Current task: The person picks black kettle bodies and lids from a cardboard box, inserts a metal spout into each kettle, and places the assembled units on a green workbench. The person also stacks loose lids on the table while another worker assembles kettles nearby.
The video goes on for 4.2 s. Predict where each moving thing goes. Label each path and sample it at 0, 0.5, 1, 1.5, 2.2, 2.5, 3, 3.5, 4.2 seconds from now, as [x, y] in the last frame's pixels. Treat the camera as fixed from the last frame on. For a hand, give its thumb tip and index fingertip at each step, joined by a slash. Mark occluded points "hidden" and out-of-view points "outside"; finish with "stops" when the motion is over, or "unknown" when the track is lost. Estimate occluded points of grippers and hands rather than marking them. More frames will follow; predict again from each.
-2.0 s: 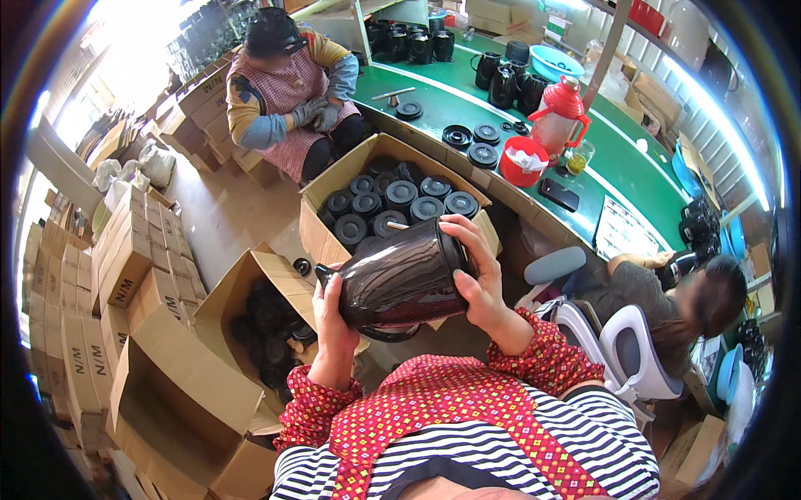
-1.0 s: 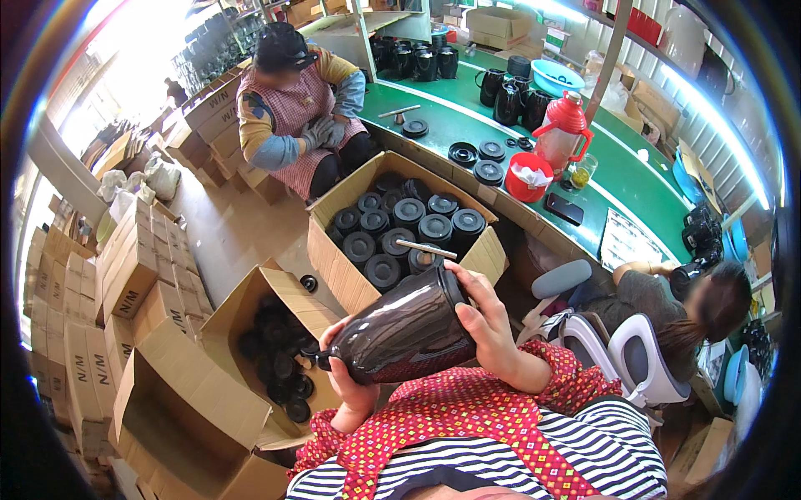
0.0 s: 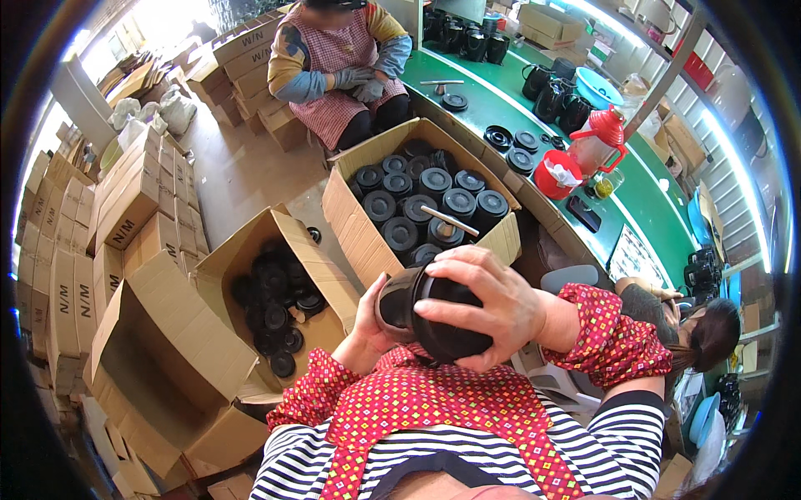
black kettle body: [403, 307] [396, 270] [398, 263] [430, 230] [481, 199] [487, 198] [468, 202] [501, 159] [507, 170]
round black lid: [451, 312] [451, 252] [436, 240] [476, 187] [528, 164] [529, 144] [525, 148] [527, 142] [527, 142]
left hand: [382, 271]/[423, 268] [338, 265]/[367, 253] [360, 245]/[396, 241] [397, 214]/[427, 210] [469, 176]/[489, 182] [466, 180]/[492, 181] [429, 196]/[446, 191] [447, 159]/[468, 165] [482, 167]/[481, 162]
right hand: [455, 352]/[425, 293] [427, 251]/[458, 213] [430, 261]/[452, 189] [480, 209]/[484, 139] [551, 188]/[520, 154] [540, 162]/[525, 131] [519, 152]/[526, 130] [532, 160]/[522, 144] [528, 168]/[519, 158]

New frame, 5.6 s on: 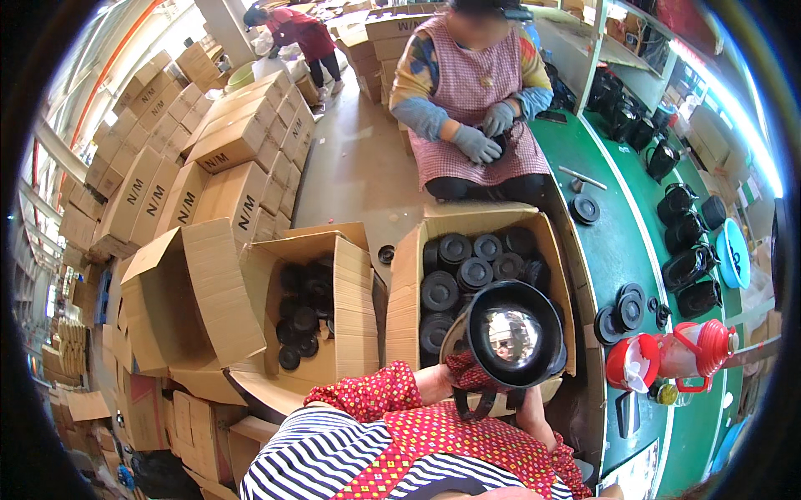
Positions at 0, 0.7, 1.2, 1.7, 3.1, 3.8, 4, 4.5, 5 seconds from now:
black kettle body: [503, 340] [424, 374] [428, 395] [450, 393] [455, 380] [456, 382] [453, 390] [465, 386] [445, 398]
round black lid: hidden [519, 387] [475, 433] [525, 407] [530, 396] [522, 403] [518, 414] [526, 409] [498, 457]
left hand: [464, 369]/[482, 364] [419, 360]/[443, 352] [429, 359]/[453, 354] [415, 370]/[421, 349] [408, 359]/[420, 337] [421, 362]/[440, 342] [417, 370]/[439, 355] [412, 360]/[443, 339] [461, 364]/[488, 349]
right hand: [522, 371]/[517, 359] [558, 375]/[538, 339] [461, 449]/[504, 381] [536, 397]/[528, 356] [537, 373]/[516, 339] [541, 375]/[521, 347] [537, 367]/[499, 352] [545, 384]/[533, 350] [464, 483]/[496, 411]

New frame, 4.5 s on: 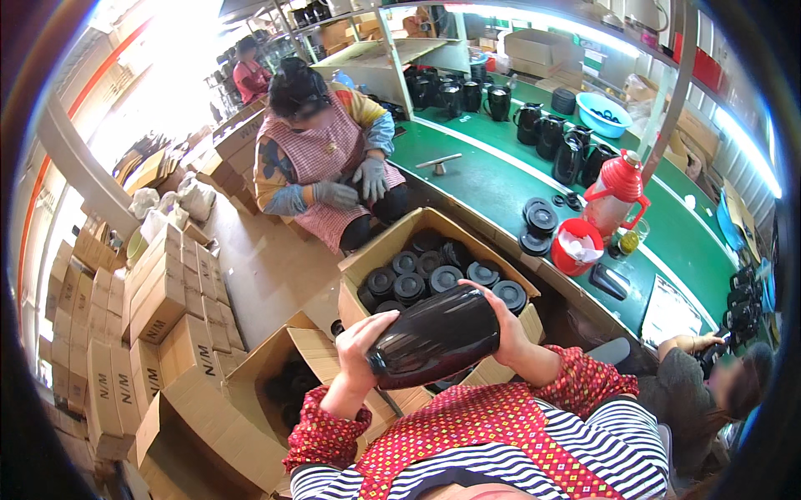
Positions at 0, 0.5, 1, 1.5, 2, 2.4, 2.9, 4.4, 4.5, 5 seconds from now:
black kettle body: [433, 336] [427, 352] [433, 318] [473, 304] [475, 305] [442, 314] [389, 359] [387, 375] [393, 377] [377, 360]
round black lid: [489, 317] [474, 337] [489, 291] hidden hidden hidden [424, 355] [389, 352] [392, 353] [392, 339]
metal T-handle tool: hidden hidden hidden hidden hidden hidden hidden [459, 331] [459, 331] [447, 298]
left hand: [380, 341]/[393, 317] [424, 330]/[439, 311] [353, 312]/[386, 304] [449, 343]/[403, 279] [477, 364]/[434, 296] [432, 354]/[370, 287] [366, 338]/[403, 324] [352, 393]/[370, 383] [354, 397]/[373, 389] [335, 386]/[358, 373]
right hand: [489, 293]/[463, 282] [487, 391]/[451, 318] [490, 280]/[471, 258] [519, 283]/[483, 279] [513, 287]/[478, 283] [516, 280]/[483, 272] [458, 408]/[401, 352] [472, 270]/[479, 264] [459, 315]/[468, 302] [451, 320]/[454, 317]

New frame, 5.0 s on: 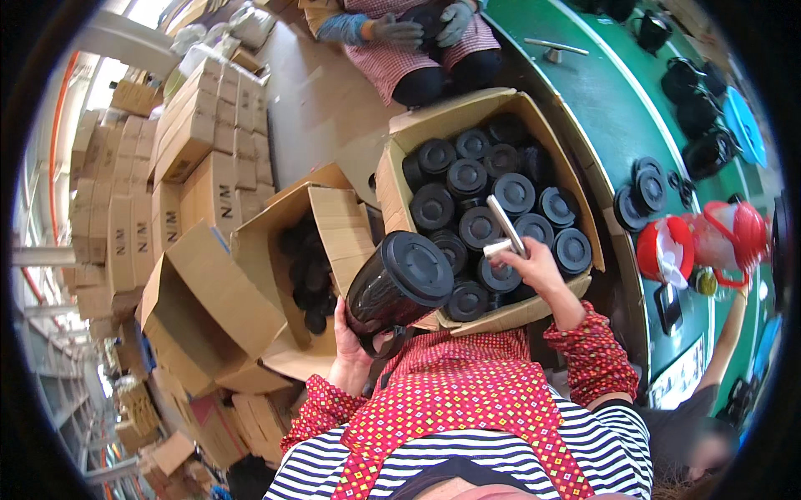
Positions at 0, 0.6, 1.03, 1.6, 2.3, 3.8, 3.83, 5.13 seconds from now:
black kettle body: [390, 290] [362, 391] [422, 427] [400, 433] [415, 426] [427, 408] stops
round black lid: [418, 266] [414, 397] [438, 405] [410, 415] [423, 413] [416, 428] stops
metal T-handle tool: [504, 231] [466, 386] [476, 403] [437, 412] [434, 402] [420, 412] [418, 413] [424, 412]
left hand: [335, 302]/[366, 288] [321, 405]/[323, 356] [406, 430]/[422, 401] [405, 427]/[406, 394] [415, 432]/[409, 400] [425, 406]/[423, 388] [423, 402]/[419, 389] [435, 393]/[425, 398]
right hand: [498, 259]/[503, 253] [495, 373]/[463, 377] [490, 390]/[460, 390] [450, 404]/[429, 403] [441, 395]/[443, 401] [418, 406]/[425, 407] [418, 406]/[426, 406] [424, 411]/[438, 406]

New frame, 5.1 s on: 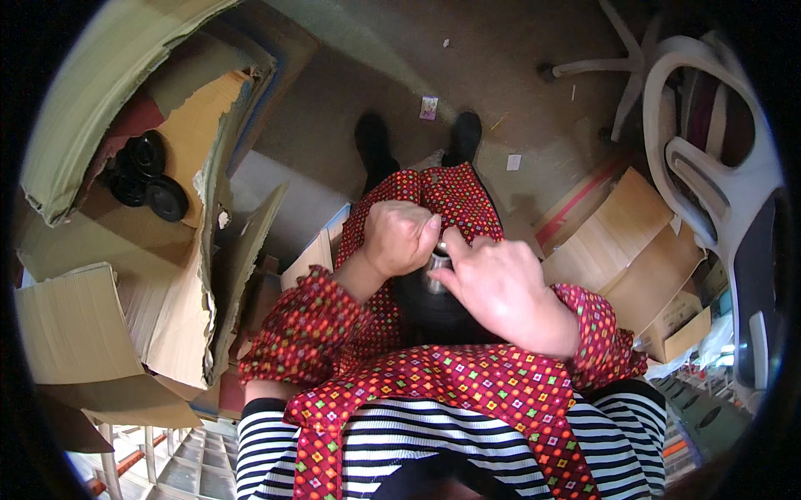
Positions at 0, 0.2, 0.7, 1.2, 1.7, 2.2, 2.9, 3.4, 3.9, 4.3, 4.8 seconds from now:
black kettle body: [436, 312] [436, 312] [432, 253] [164, 443] hidden hidden hidden hidden hidden hidden hidden
round black lid: [432, 292] [432, 292] [431, 212] hidden hidden hidden hidden hidden hidden hidden hidden
metal T-handle tool: [438, 260] [445, 249] [441, 153] outside hidden outside hidden hidden hidden hidden hidden
left hand: [438, 217]/[424, 234] [426, 221]/[413, 192] [444, 254]/[389, 193] [343, 268]/[127, 121] unknown
right hand: [436, 270]/[458, 243] [447, 266]/[467, 236] [451, 176]/[459, 155] outside unknown

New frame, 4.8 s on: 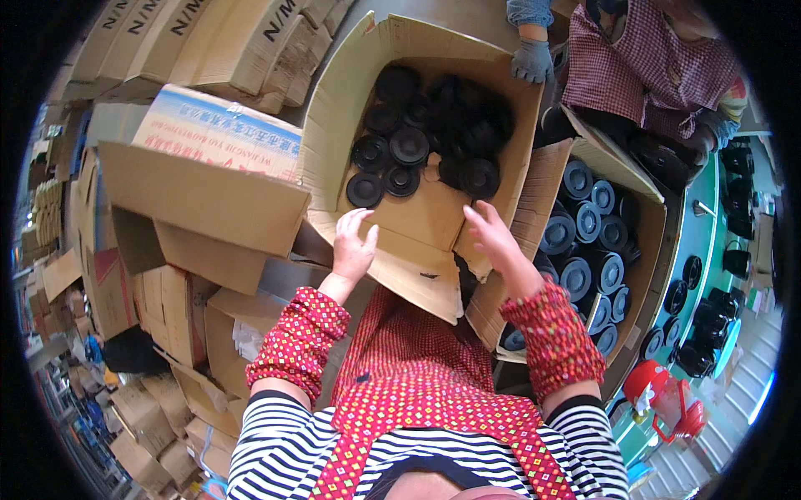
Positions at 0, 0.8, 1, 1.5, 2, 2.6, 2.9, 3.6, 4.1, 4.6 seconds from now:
stack of black lids: hidden [449, 174] [455, 174] [443, 184] [428, 170] [472, 230] [566, 284] [679, 369] [661, 389] [654, 356]
round black lid: hidden hidden hidden [468, 180] [457, 170] [575, 330] [597, 297] [683, 371] hidden hidden
left hand: [377, 225]/[371, 210] [464, 181]/[436, 177] [464, 180]/[445, 172] [443, 187]/[430, 182] [431, 176]/[420, 160] [424, 206]/[462, 191] [522, 258]/[549, 253] [676, 349]/[680, 325] [668, 391]/[684, 360] [671, 348]/[667, 328]
right hand: [468, 210]/[481, 206] [489, 155]/[496, 170] [481, 160]/[491, 176] [466, 187]/[471, 171] [455, 193]/[462, 157] [696, 352]/[637, 285] [534, 371]/[590, 328] [639, 408]/[684, 403] [668, 399]/[671, 369] [661, 367]/[654, 343]

